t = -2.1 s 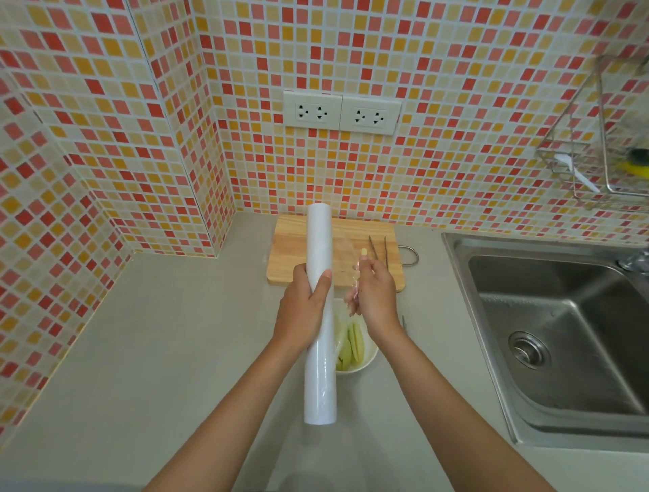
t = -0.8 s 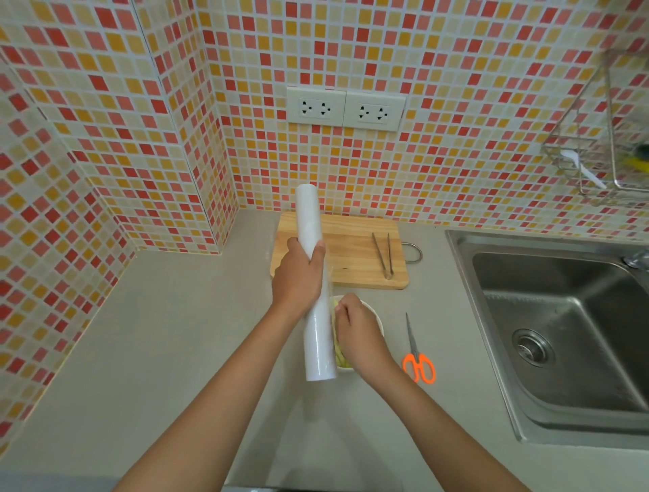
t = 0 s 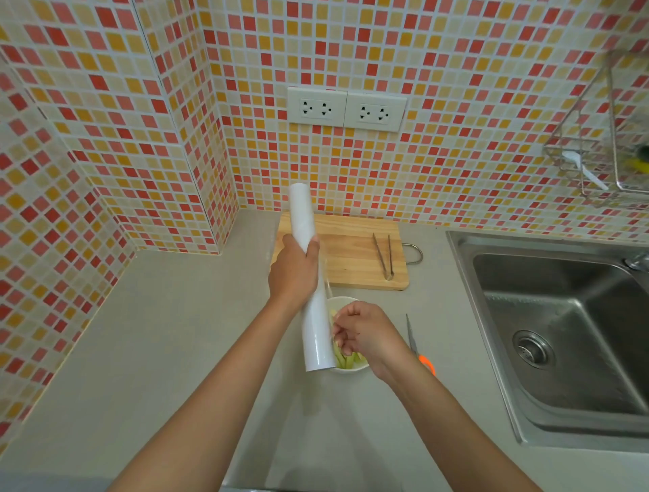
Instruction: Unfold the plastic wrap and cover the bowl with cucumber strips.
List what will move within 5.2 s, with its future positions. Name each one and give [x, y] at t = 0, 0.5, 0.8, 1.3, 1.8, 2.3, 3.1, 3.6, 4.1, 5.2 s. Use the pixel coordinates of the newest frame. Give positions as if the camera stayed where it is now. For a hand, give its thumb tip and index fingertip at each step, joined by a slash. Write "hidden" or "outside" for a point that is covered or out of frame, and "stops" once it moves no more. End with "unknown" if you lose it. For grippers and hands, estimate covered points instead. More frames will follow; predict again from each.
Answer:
white roll of plastic wrap: [309, 276] [310, 273] [328, 280] [322, 295] [326, 305] [319, 308] [307, 316] [302, 324] [301, 325] [293, 323]
left hand: [313, 234]/[297, 245] [313, 226]/[317, 241] [330, 230]/[336, 243] [331, 259]/[330, 269] [346, 272]/[334, 272] [320, 271]/[329, 283] [314, 277]/[317, 289] [310, 295]/[311, 298] [314, 300]/[306, 297] [306, 298]/[298, 293]
right hand: [336, 318]/[338, 322] [353, 305]/[347, 318] [349, 252]/[329, 278] [362, 273]/[354, 288] [373, 277]/[359, 284] [385, 283]/[371, 288] [386, 295]/[373, 299] [397, 303]/[385, 307] [399, 311]/[387, 314] [402, 313]/[391, 314]

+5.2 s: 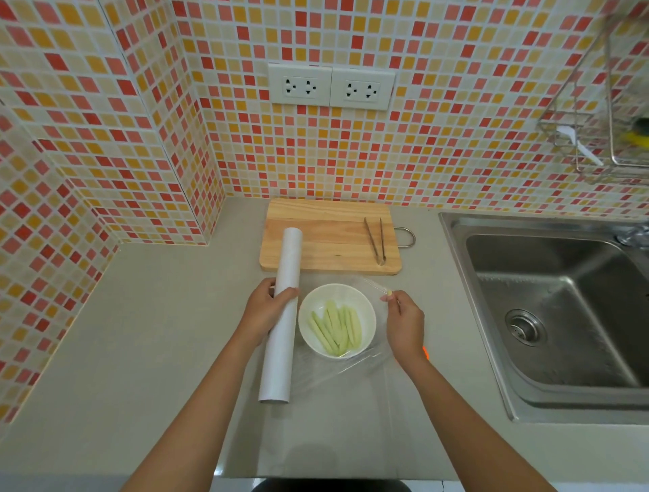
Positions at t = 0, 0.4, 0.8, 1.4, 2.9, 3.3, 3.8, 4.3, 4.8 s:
left hand: [296, 286]/[288, 282] [290, 288]/[289, 296] [289, 291]/[290, 294] [288, 292]/[288, 295] [293, 294]/[293, 289] stops
right hand: [395, 298]/[383, 299] [393, 301]/[382, 304] [393, 302]/[382, 306] [393, 305]/[382, 307] [377, 307]/[368, 302] [357, 304]/[366, 309] [375, 310]/[363, 291] [385, 311]/[379, 283] [399, 306]/[391, 292]

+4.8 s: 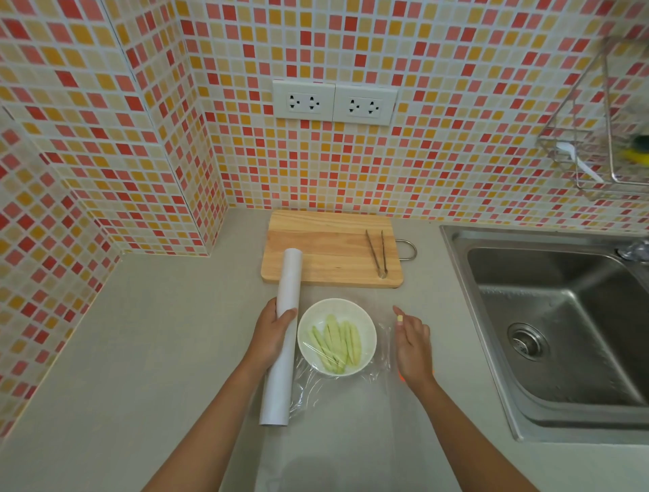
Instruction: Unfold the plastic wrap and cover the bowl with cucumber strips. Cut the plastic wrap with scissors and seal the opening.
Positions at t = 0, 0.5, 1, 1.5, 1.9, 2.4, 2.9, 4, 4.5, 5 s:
white roll of plastic wrap: [284, 334] [285, 334] [282, 335] [278, 336] [274, 335] [277, 330] [275, 332] [271, 331] stops
orange-handled scissors: [402, 377] [402, 377] [402, 377] [402, 377] [402, 377] [402, 377] [402, 377] [389, 331] [348, 321] [339, 338]
left hand: [293, 308]/[292, 303] [294, 308]/[293, 302] [291, 309]/[291, 304] [294, 308]/[286, 307] [283, 304]/[283, 301] [285, 299]/[286, 293] [281, 300]/[281, 295] [280, 301]/[276, 300] stops
right hand: [401, 321]/[393, 305] [365, 318]/[365, 298] [367, 317]/[363, 303] [370, 323]/[366, 304] [369, 323]/[366, 305] [389, 313]/[385, 302] [410, 319]/[406, 313] [397, 325]/[400, 345] [360, 307]/[364, 326] [359, 311]/[366, 326]

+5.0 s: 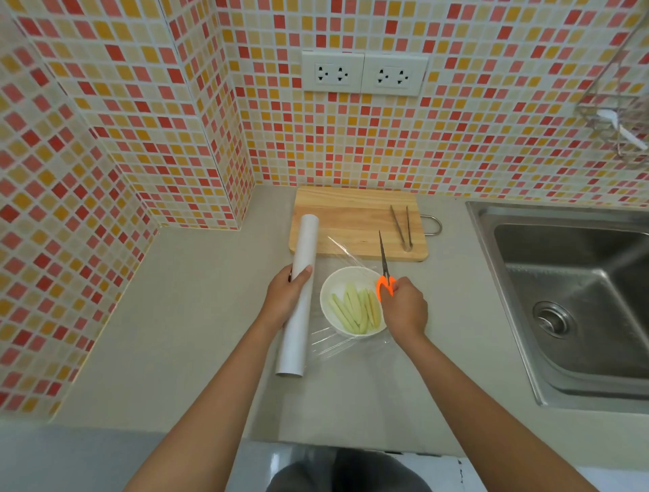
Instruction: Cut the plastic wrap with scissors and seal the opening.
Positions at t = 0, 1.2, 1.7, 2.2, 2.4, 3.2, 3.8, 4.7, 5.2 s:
orange-handled scissors: [386, 273] [371, 272] [364, 290] [335, 342] [321, 373] [303, 469] [298, 426] [295, 404] [291, 404]
right hand: [386, 280]/[392, 295] [387, 280]/[390, 297] [386, 289]/[383, 311] [350, 331]/[342, 350] [334, 347]/[335, 374] [317, 406]/[321, 448] [311, 372]/[310, 414] [306, 369]/[306, 404] [306, 375]/[304, 410]

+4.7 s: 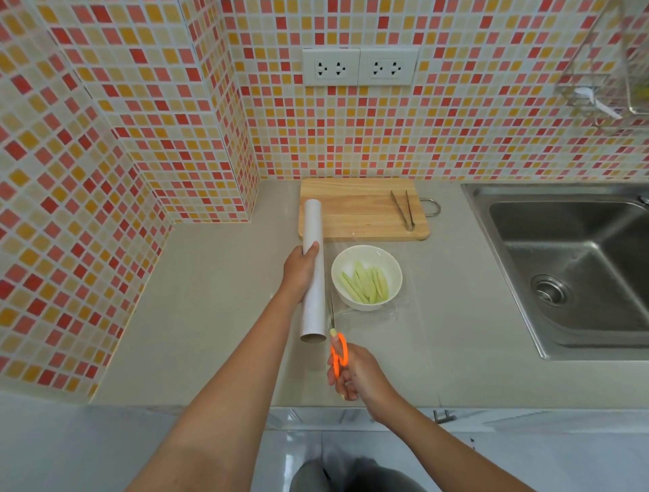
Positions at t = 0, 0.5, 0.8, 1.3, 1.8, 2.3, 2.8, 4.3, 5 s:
orange-handled scissors: [335, 331] [332, 338] [332, 339] [330, 328] [328, 324] [327, 316] [325, 308] [329, 281] [333, 269]
right hand: [328, 332]/[331, 365] [328, 339]/[329, 371] [328, 344]/[330, 371] [324, 332]/[327, 360] [322, 328]/[325, 355] [321, 319]/[325, 348] [319, 309]/[322, 339] [326, 284]/[326, 311] [328, 273]/[328, 299]

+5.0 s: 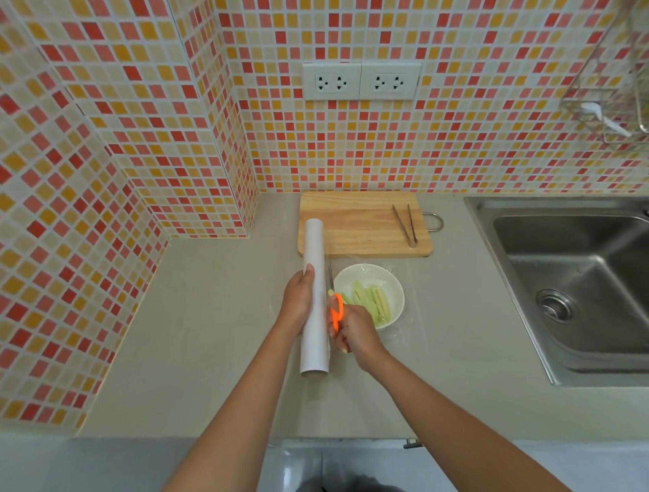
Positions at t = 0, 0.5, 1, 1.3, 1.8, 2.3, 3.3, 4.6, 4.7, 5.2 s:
white roll of plastic wrap: [315, 294] [317, 295] [317, 295] [317, 295] [318, 296] [317, 297] [314, 299] [305, 303] [301, 301] [290, 313]
orange-handled scissors: [334, 292] [335, 284] [335, 274] [335, 269] [335, 256] [332, 250] [332, 237] [332, 226] [331, 221] [403, 245]
left hand: [311, 266]/[318, 284] [313, 266]/[321, 285] [313, 265]/[322, 286] [313, 266]/[325, 284] [314, 267]/[329, 282] [313, 266]/[327, 282] [311, 268]/[325, 281] [300, 271]/[312, 283] [298, 269]/[309, 280] [293, 285]/[293, 287]
right hand: [329, 297]/[329, 324] [330, 285]/[332, 313] [330, 274]/[331, 303] [330, 274]/[331, 297] [332, 260]/[328, 277] [329, 257]/[328, 270] [327, 239]/[327, 258] [328, 219]/[322, 252] [329, 212]/[322, 245] [400, 246]/[394, 263]

